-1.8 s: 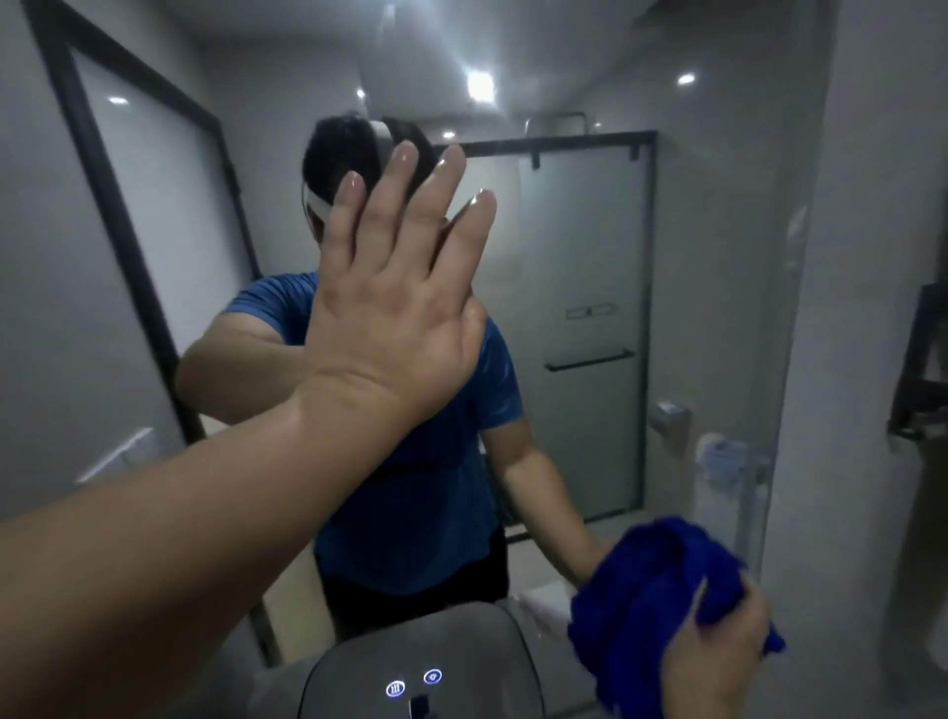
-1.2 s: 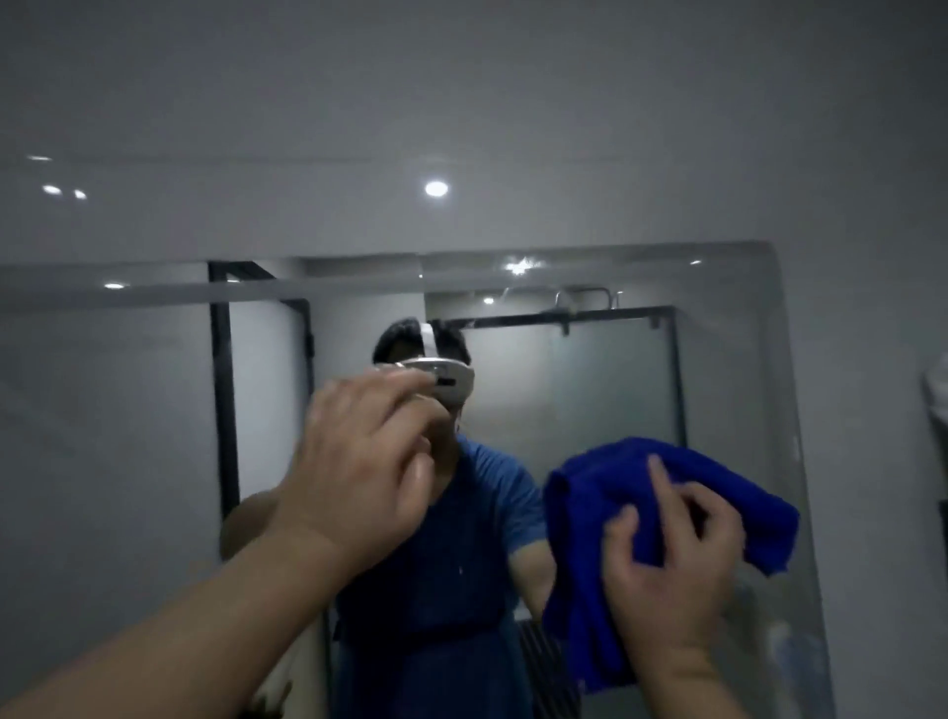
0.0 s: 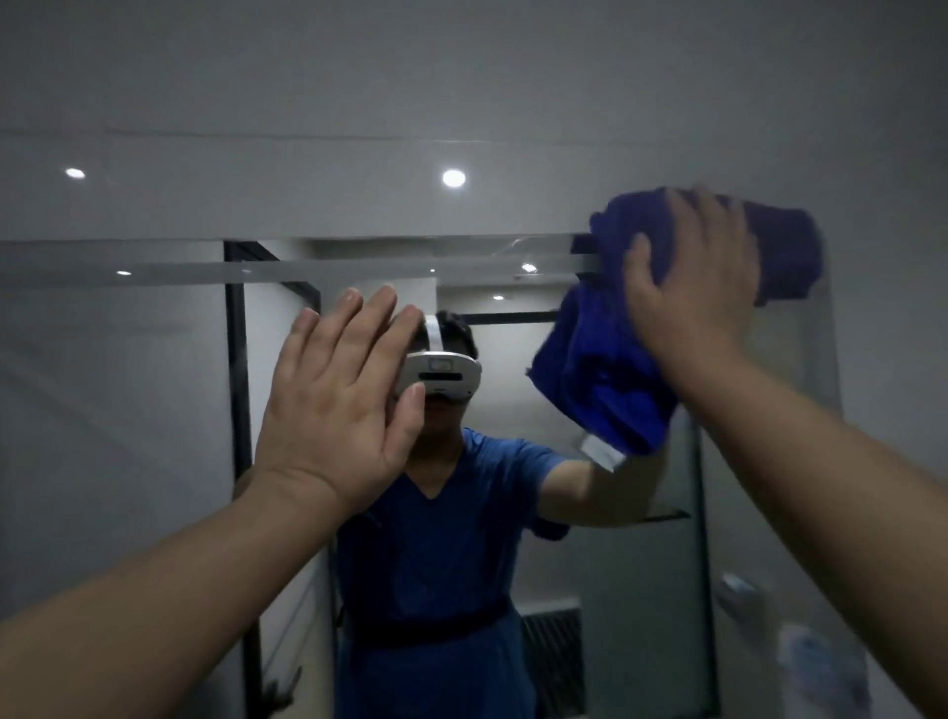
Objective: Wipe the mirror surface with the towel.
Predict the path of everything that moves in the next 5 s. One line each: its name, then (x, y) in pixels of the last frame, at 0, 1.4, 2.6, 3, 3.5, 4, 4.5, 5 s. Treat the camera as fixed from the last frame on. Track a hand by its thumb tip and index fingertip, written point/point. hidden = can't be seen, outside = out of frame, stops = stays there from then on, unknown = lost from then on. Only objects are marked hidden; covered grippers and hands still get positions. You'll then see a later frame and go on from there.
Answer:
blue towel: (667, 289) (451, 309) (467, 367) (498, 342) (218, 309) (378, 307) (21, 334) (446, 334)
left hand: (415, 377)/(400, 307) (327, 255)/(321, 254) (337, 273)/(337, 241) (530, 346)/(522, 258) (200, 274)/(161, 223) (398, 264)/(363, 224) (12, 259)/outside (478, 342)/(462, 262)
right hand: (642, 240)/(671, 201) (412, 276)/(447, 221) (450, 298)/(418, 230) (598, 189)/(575, 176) (531, 245)/(534, 251) (537, 250)/(539, 252) (532, 257)/(535, 262) (541, 255)/(545, 255)

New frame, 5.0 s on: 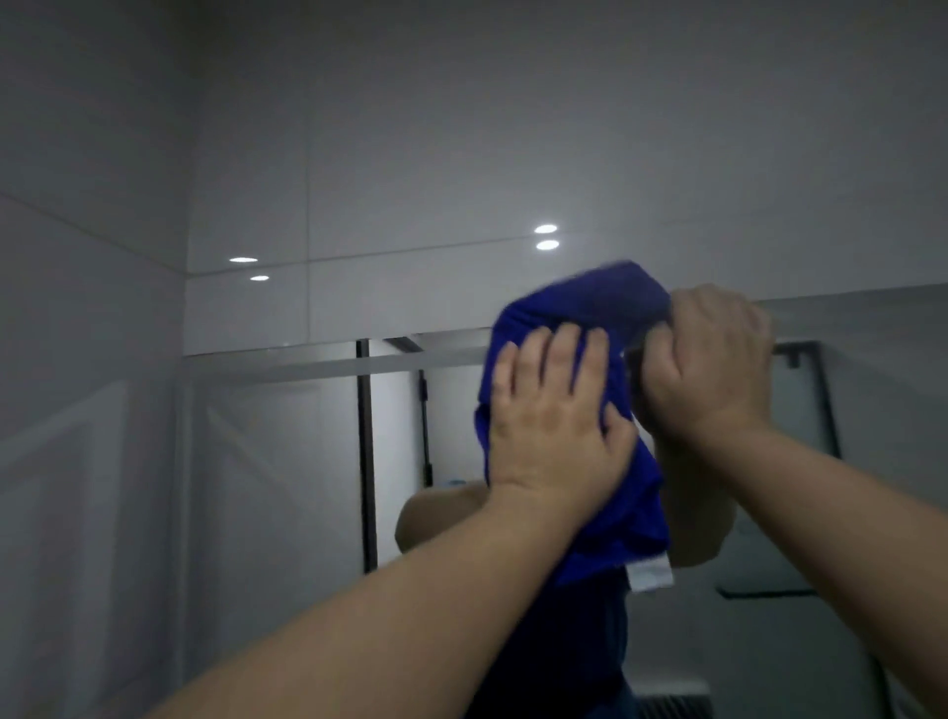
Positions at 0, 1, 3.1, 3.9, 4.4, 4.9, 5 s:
blue towel: (578, 408) (409, 362) (758, 346) outside hidden hidden hidden
left hand: (610, 416)/(589, 341) (433, 343)/(397, 310) (735, 249)/(753, 233) (655, 353)/(641, 304) unknown
right hand: (667, 331)/(669, 329) (665, 315)/(657, 333) (704, 348)/(726, 285) outside unknown

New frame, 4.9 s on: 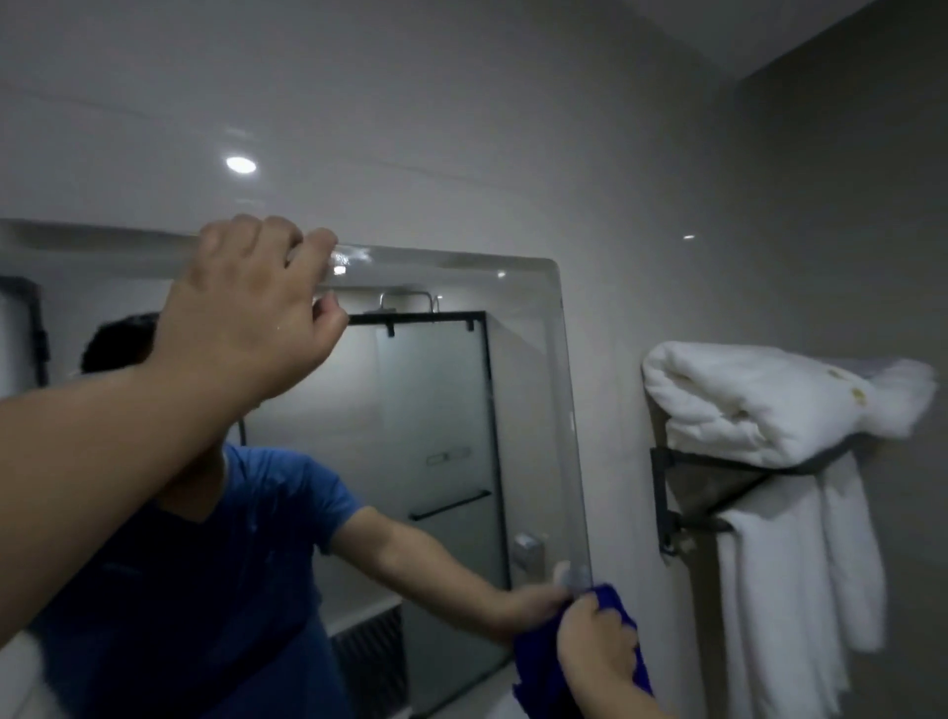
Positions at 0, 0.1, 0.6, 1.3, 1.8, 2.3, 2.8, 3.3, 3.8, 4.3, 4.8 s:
blue towel: hidden hidden (429, 292) (579, 350) (602, 553) (594, 528) (594, 460) outside (604, 514) (572, 644) outside

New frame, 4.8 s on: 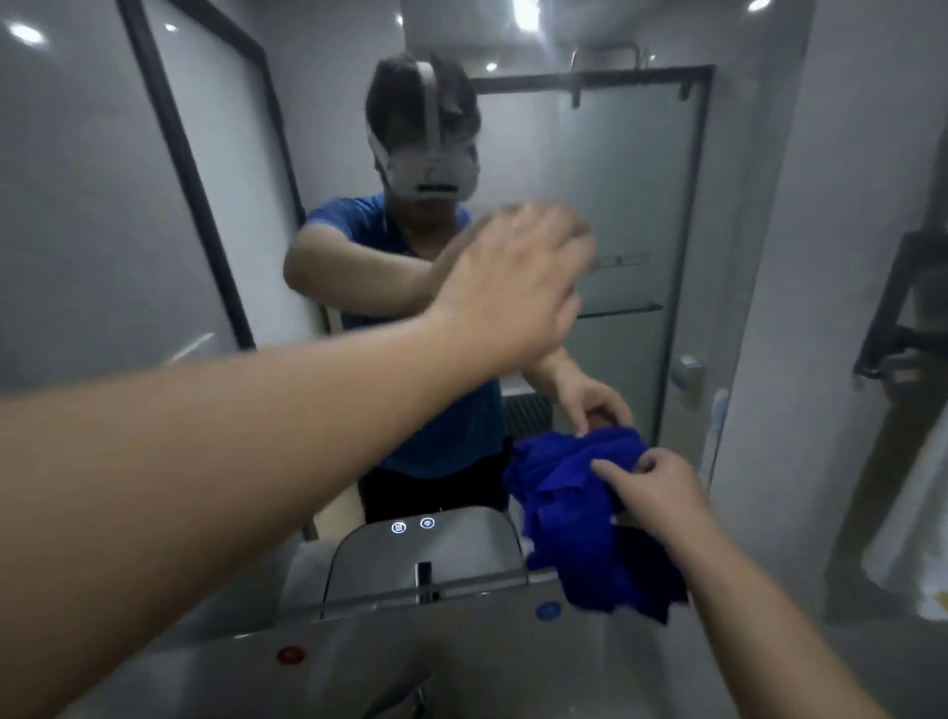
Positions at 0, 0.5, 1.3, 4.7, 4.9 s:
blue towel: (595, 526) (563, 364) (59, 280) hidden hidden
left hand: (570, 294)/(576, 258) (534, 382)/(545, 291) (33, 256)/outside unknown
right hand: (594, 466)/(624, 480) (540, 264)/(530, 281) (340, 258)/(337, 255) unknown

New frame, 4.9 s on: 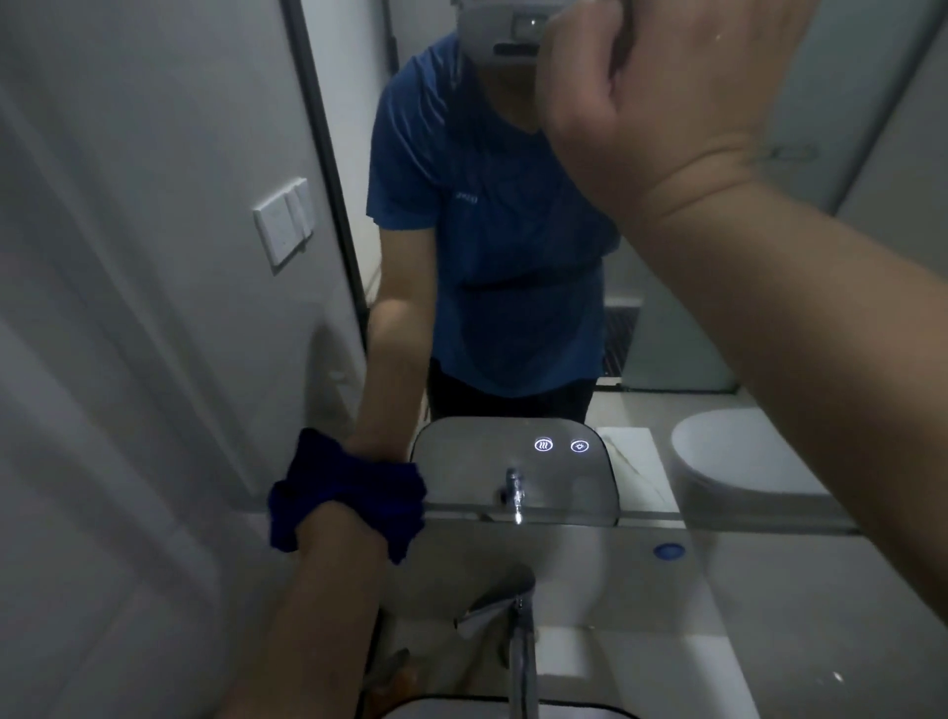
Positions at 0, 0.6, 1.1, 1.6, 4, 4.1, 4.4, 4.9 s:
blue towel: hidden hidden (643, 620) (741, 534) hidden hidden (678, 527) (796, 473)

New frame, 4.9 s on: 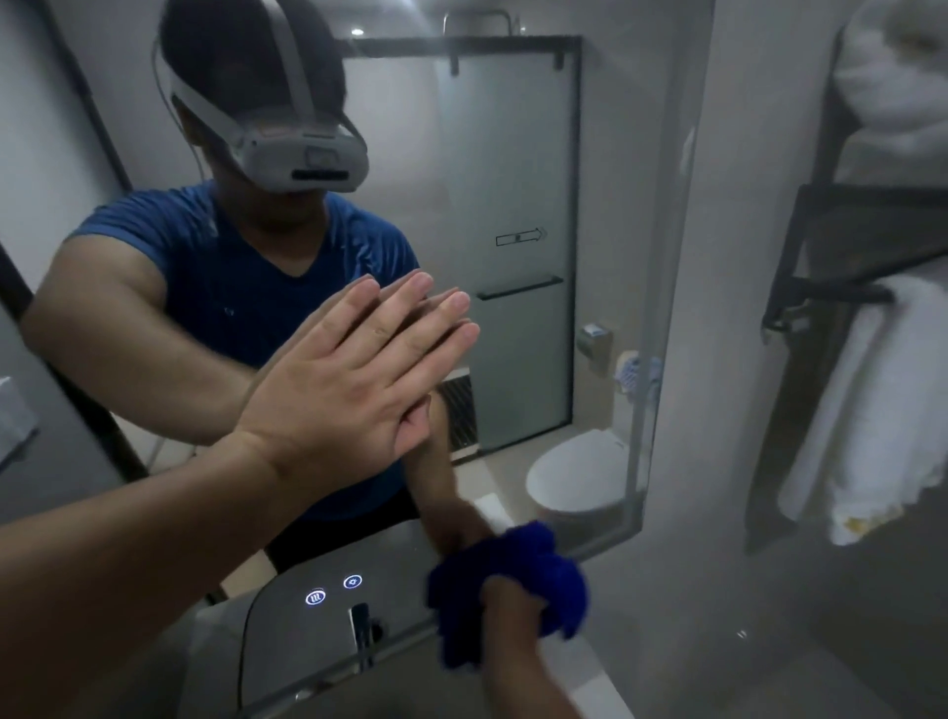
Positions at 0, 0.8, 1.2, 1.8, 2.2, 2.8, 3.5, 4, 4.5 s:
blue towel: (538, 523) (642, 354) (495, 454) (646, 458) (664, 260) (648, 406) (633, 519) (693, 203) (630, 391)

